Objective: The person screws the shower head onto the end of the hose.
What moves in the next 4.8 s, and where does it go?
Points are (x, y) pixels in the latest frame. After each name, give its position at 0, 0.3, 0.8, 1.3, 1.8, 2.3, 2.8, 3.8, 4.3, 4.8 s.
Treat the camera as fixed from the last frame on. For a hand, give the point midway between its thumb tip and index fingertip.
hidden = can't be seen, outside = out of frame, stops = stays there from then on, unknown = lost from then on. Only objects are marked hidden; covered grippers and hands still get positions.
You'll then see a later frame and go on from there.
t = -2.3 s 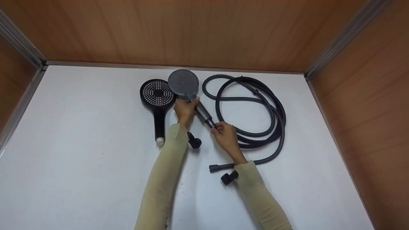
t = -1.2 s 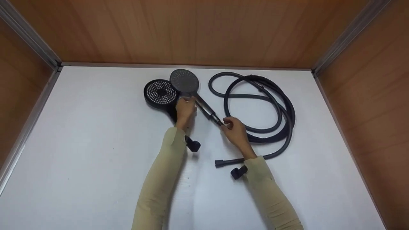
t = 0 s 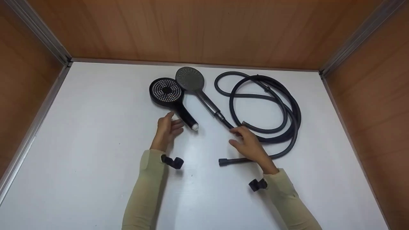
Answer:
black shower head: (172, 99) (172, 99) (172, 99) (167, 105) (162, 115) (157, 117) (152, 118) (156, 111) (157, 110) (154, 112)
left hand: (169, 115) (174, 114) (184, 111) (182, 116) (181, 124) (177, 126) (178, 123) (184, 115) (187, 114) (188, 113)
right hand: (227, 136) (228, 143) (225, 154) (224, 157) (221, 153) (221, 143) (222, 135) (220, 130) stops

